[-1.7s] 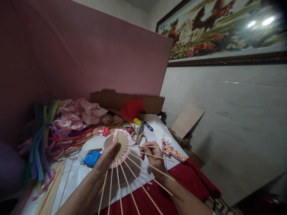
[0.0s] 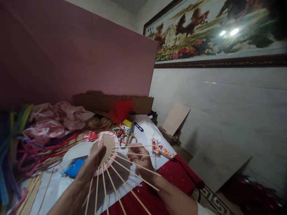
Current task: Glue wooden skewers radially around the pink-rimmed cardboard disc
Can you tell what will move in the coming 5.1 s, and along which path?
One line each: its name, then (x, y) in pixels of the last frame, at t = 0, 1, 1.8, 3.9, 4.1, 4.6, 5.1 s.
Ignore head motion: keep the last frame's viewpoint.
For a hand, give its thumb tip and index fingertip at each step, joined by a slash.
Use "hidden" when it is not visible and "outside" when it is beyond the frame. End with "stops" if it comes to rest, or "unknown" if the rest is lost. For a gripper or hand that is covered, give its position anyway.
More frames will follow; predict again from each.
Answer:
pink-rimmed cardboard disc with skewers: (105, 150) (103, 150) (96, 145) hidden (107, 154) stops
floral hot glue gun: (161, 149) (161, 149) (161, 149) (167, 133) (151, 143) (139, 150) (138, 149)
wooden skewer: (133, 146) (132, 147) (127, 140) hidden (144, 164) (146, 167) (146, 168)
left hand: (105, 144)/(109, 140) (106, 145)/(111, 142) (93, 142)/(103, 139) unknown
right hand: (129, 153)/(130, 147) (129, 154)/(127, 151) (129, 156)/(125, 158) (165, 139)/(165, 143) (153, 151)/(157, 153) (138, 161)/(140, 161) (137, 159)/(145, 159)

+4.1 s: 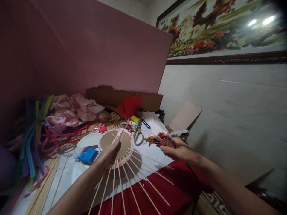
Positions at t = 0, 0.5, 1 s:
floral hot glue gun: (160, 140) (147, 145) (146, 144)
right hand: (161, 147)/(165, 150) (146, 155)/(148, 155) (145, 153)/(153, 155)

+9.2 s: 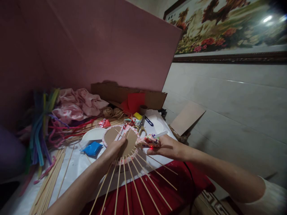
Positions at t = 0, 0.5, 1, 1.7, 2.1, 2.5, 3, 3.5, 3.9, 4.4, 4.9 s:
pink-rimmed cardboard disc with skewers: (121, 142) (121, 142) (121, 142) (121, 141) (120, 141) (120, 141) (121, 141) (120, 141) (120, 141) (118, 138) (110, 131)
floral hot glue gun: (149, 142) (150, 140) (156, 134) (152, 140) (152, 140) (152, 140) (156, 135) (178, 121) (168, 142) (169, 143) (169, 145)
wooden skewer: (156, 161) (156, 161) (156, 160) (156, 158) (156, 158) (156, 158) (156, 158) (155, 157) (154, 156) (155, 150) (140, 132)
right hand: (149, 153)/(155, 152) (149, 150)/(156, 150) (154, 142)/(156, 144) (151, 149)/(160, 149) (151, 150)/(153, 150) (151, 150)/(158, 152) (153, 143)/(155, 145) (171, 128)/(167, 127) (173, 147)/(170, 141) (153, 135)/(154, 137) (129, 142)/(125, 139)

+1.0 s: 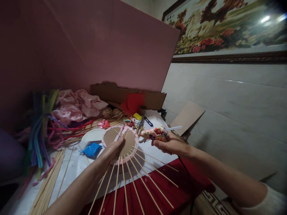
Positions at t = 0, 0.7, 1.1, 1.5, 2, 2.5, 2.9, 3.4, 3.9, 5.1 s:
pink-rimmed cardboard disc with skewers: (120, 142) (120, 142) (120, 142) (120, 142) (120, 142) (119, 142) (119, 142) (117, 139) (109, 132) (116, 134)
floral hot glue gun: (155, 134) (151, 141) (151, 141) (151, 140) (155, 136) (176, 121) (168, 143) (168, 144) stops
wooden skewer: (155, 160) (156, 159) (156, 159) (156, 159) (155, 159) (154, 157) (154, 157) (154, 151) (139, 132) (144, 138)
right hand: (153, 142)/(155, 144) (150, 150)/(159, 150) (150, 151)/(152, 150) (150, 150)/(157, 152) (152, 143)/(154, 146) (170, 128)/(167, 127) (172, 148)/(169, 141) (152, 136)/(153, 138) (128, 143)/(124, 140) (141, 133)/(144, 133)

